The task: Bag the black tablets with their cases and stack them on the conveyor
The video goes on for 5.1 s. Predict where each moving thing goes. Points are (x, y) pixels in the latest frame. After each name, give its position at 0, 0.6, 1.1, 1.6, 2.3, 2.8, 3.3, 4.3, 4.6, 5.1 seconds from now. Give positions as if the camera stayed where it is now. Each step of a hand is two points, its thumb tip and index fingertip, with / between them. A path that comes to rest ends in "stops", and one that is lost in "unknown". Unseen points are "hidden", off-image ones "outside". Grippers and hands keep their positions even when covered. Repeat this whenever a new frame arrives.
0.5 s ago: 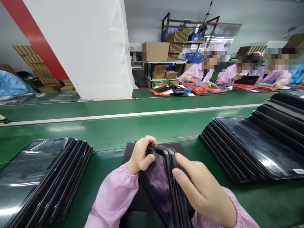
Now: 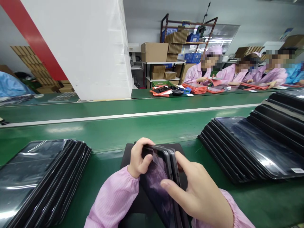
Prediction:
grey-backed tablet in clear film: (160, 187) (135, 160) (130, 153) (131, 150) (130, 150) (131, 150) (125, 151) stops
grey-backed tablet in clear film: (179, 187) (143, 150) (137, 150) (137, 148) (138, 147) (137, 148) (129, 150) stops
left hand: (150, 155)/(151, 145) (116, 115)/(123, 124) (124, 120)/(128, 120) (123, 120)/(128, 121) (122, 121)/(126, 118) (124, 122)/(128, 122) (118, 122)/(126, 120) stops
right hand: (161, 176)/(169, 173) (141, 187)/(139, 153) (141, 195)/(133, 159) (145, 187)/(131, 157) (145, 186)/(131, 159) (144, 189)/(129, 158) (131, 179)/(126, 159) (131, 181)/(128, 156) (133, 183)/(128, 156) (135, 183)/(128, 156)

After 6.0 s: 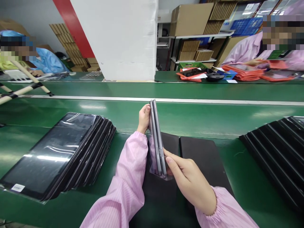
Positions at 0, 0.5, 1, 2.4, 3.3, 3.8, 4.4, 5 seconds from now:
grey-backed tablet in clear film: (155, 139) (157, 141) (159, 147) (164, 159) (164, 160) (165, 161) (168, 171) (169, 174)
grey-backed tablet in clear film: (160, 138) (163, 140) (166, 146) (173, 159) (174, 160) (175, 162) (180, 172) (182, 175)
left hand: (149, 105)/(154, 107) (151, 105)/(155, 108) (155, 106)/(157, 106) (162, 115)/(165, 108) (163, 114)/(165, 109) (165, 117)/(166, 109) (170, 127)/(172, 111) (172, 129)/(174, 114)
right hand: (167, 156)/(156, 146) (170, 159)/(158, 148) (173, 169)/(159, 150) (179, 177)/(166, 152) (180, 155)/(166, 156) (186, 149)/(180, 148) (180, 170)/(174, 145) (187, 175)/(177, 149)

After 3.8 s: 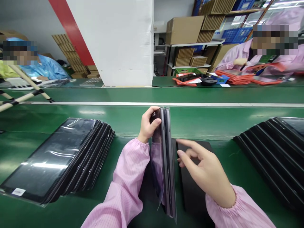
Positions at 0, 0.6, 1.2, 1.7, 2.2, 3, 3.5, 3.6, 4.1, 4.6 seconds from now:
grey-backed tablet in clear film: (161, 161) (162, 170) (163, 172) (166, 173) (169, 172) (167, 168) (167, 168) (167, 168) (169, 170) (180, 175)
grey-backed tablet in clear film: (170, 161) (174, 170) (175, 173) (179, 174) (183, 173) (180, 169) (179, 169) (179, 170) (183, 171) (201, 179)
left hand: (160, 119)/(161, 113) (164, 128)/(166, 114) (165, 130)/(167, 117) (170, 136)/(172, 121) (177, 143)/(178, 125) (171, 129)/(175, 121) (170, 131)/(174, 123) (169, 132)/(174, 123) (176, 135)/(177, 125) (197, 146)/(191, 132)
right hand: (179, 149)/(174, 148) (174, 168)/(168, 145) (180, 173)/(170, 149) (177, 179)/(169, 143) (173, 179)/(166, 144) (167, 170)/(165, 141) (168, 175)/(165, 140) (168, 175)/(166, 140) (175, 172)/(168, 145) (201, 144)/(196, 159)

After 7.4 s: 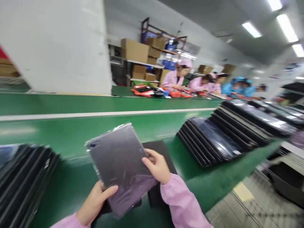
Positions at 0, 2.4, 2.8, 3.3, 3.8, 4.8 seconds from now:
grey-backed tablet in clear film: (123, 168) (124, 161) (125, 164) (136, 169) (176, 160) (161, 154)
grey-backed tablet in clear film: hidden hidden (123, 171) (110, 187) (101, 167) (113, 175)
left hand: (118, 184)/(120, 177) (118, 186)/(119, 177) (114, 181)/(118, 176) (116, 185)/(116, 179) (105, 174)/(100, 171) (110, 186)/(110, 184)
right hand: (142, 159)/(140, 152) outside (154, 158)/(152, 153) (157, 166)/(155, 165) (186, 177)/(185, 168) (161, 180)/(156, 171)

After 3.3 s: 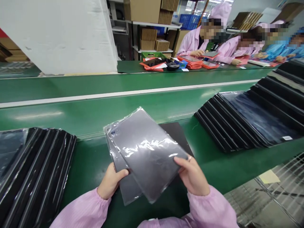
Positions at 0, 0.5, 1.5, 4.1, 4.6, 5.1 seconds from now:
grey-backed tablet in clear film: (150, 154) (197, 147) (178, 138) (182, 132) stops
grey-backed tablet in clear film: (124, 168) (115, 148) (127, 157) (129, 154) (133, 157) (159, 146)
left hand: (130, 168)/(130, 160) (118, 156)/(114, 151) (124, 168)/(124, 164) (121, 167)/(117, 167) (125, 168)/(126, 163) (120, 164)/(127, 147)
right hand: (175, 154)/(171, 151) (211, 168)/(213, 160) (176, 164)/(171, 155) outside (153, 150)/(156, 138) (166, 155)/(159, 142)

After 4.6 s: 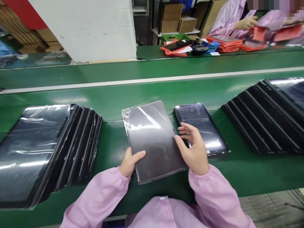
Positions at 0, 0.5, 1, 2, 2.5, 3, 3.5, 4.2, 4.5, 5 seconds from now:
grey-backed tablet in clear film: (154, 141) (185, 132) (152, 146) (191, 133) (196, 134) (200, 146) (197, 144) outside outside outside
flat black tablet case: (157, 141) (157, 141) (157, 145) (198, 139) hidden hidden hidden hidden hidden hidden
left hand: (146, 150)/(146, 146) (142, 145)/(147, 132) (145, 141)/(144, 132) (190, 130)/(180, 123) (188, 126)/(177, 119) (190, 133)/(179, 125) (198, 137)/(195, 136) outside outside (303, 55)/(290, 64)
right hand: (175, 137)/(179, 126) (195, 142)/(185, 129) (168, 155)/(172, 137) (221, 147)/(223, 130) (230, 138)/(219, 128) (236, 155)/(225, 137) (244, 156)/(239, 143) unknown

